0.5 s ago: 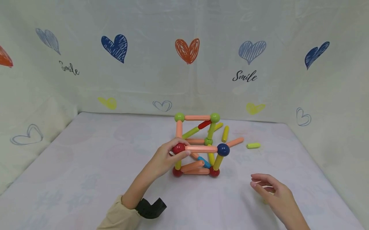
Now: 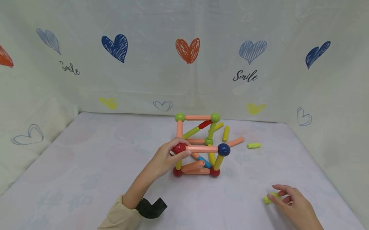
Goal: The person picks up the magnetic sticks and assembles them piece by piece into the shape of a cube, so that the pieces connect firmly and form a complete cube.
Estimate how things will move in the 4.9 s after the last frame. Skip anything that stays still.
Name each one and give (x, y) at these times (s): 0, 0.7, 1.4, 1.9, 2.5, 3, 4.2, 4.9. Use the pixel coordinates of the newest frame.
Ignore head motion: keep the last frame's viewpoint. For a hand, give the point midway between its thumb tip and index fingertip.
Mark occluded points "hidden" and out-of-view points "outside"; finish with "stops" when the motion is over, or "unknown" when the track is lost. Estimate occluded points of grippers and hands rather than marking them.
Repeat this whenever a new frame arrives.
magnetic stick cube frame: (199, 145) (199, 145) (199, 145) (199, 146) (199, 145) (199, 145) (199, 145) (191, 150)
long orange magnetic stick: (193, 166) (193, 166) (193, 166) (193, 166) (193, 166) (193, 166) (192, 165) (175, 161)
short lime magnetic stick: (270, 198) (272, 197) (259, 190) (223, 164) (211, 162) (211, 158) (210, 157) (188, 163)
left hand: (188, 150) (188, 150) (188, 150) (189, 151) (188, 150) (189, 150) (183, 150) (163, 137)
right hand: (272, 194) (273, 196) (258, 188) (221, 164) (211, 161) (208, 161) (216, 163) (193, 176)

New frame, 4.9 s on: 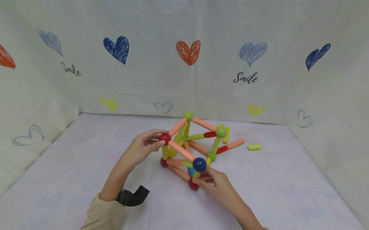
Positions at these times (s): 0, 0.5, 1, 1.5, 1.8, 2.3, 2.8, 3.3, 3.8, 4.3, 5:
magnetic stick cube frame: (191, 151) (193, 151) (192, 152) (192, 152) (194, 148) (196, 138) (194, 135) stops
short lime magnetic stick: (188, 164) (179, 163) (179, 162) hidden hidden hidden hidden hidden hidden hidden hidden
left hand: (163, 138) (161, 133) (178, 152) (187, 171) (185, 164) (174, 142) (175, 138) stops
right hand: (193, 178) (188, 180) (219, 152) (213, 153) (214, 154) (211, 154) (208, 153) (209, 152) (229, 142) (228, 147) (229, 150)

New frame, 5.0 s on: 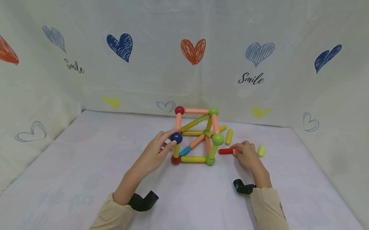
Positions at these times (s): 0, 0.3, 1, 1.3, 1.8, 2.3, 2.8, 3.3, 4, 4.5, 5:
long orange magnetic stick: (236, 151) (236, 151) (240, 147) (240, 143) (238, 132) (211, 130) (192, 140) (194, 138) (196, 138) (198, 139) (198, 139)
short red magnetic stick: (226, 151) (226, 151) (229, 150) (232, 149) (237, 149) stops
right hand: (232, 152) (232, 152) (236, 149) (236, 146) (235, 133) (210, 134) (190, 143) (192, 140) (198, 138) (232, 128) (231, 134)

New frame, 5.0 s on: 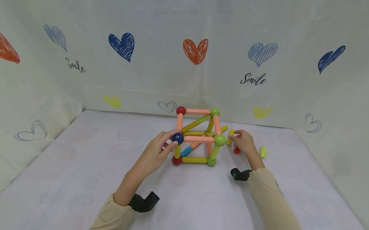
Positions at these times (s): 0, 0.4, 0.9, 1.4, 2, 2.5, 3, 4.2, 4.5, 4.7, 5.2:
short red magnetic stick: (237, 150) (237, 150) (237, 150) (237, 150) (237, 150) (237, 150) (237, 150) (241, 154) (239, 157) (235, 154) (227, 155)
long yellow magnetic stick: (230, 137) (230, 137) (239, 141) (212, 167) (194, 158) stops
right hand: (232, 135) (231, 138) (238, 140) (212, 165) (193, 160) (190, 160) (195, 162) (240, 157) (238, 160) (235, 159) (223, 155)

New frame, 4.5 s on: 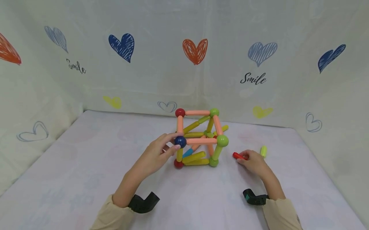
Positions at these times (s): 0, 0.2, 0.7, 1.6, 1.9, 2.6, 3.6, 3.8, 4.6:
magnetic stick cube frame: (199, 139) (199, 139) (199, 139) (199, 139) (199, 139) (200, 139) (201, 140) (201, 140) (200, 147)
long orange magnetic stick: (202, 141) (202, 141) (202, 141) (202, 141) (202, 141) (202, 141) (205, 142) (205, 142) (203, 152)
short red magnetic stick: (239, 157) (235, 154) (226, 154) (213, 154) (212, 159) (214, 152) (212, 148) (212, 148) (211, 159)
long yellow magnetic stick: (194, 157) (194, 157) (194, 157) (194, 157) (194, 157) (194, 157) (195, 157) (195, 157) (193, 166)
right hand: (239, 160) (235, 159) (223, 155) (211, 156) (210, 161) (207, 158) (206, 153) (213, 156) (216, 162)

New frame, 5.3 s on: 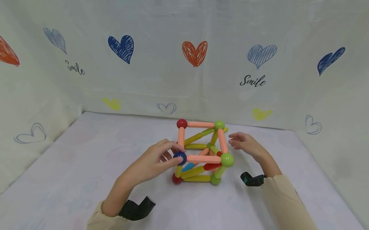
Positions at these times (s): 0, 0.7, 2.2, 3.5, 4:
long yellow magnetic stick: (225, 130) (224, 130) (239, 132) (193, 144) (195, 145)
right hand: (228, 140) (226, 132) (242, 124) (203, 138) (243, 128)

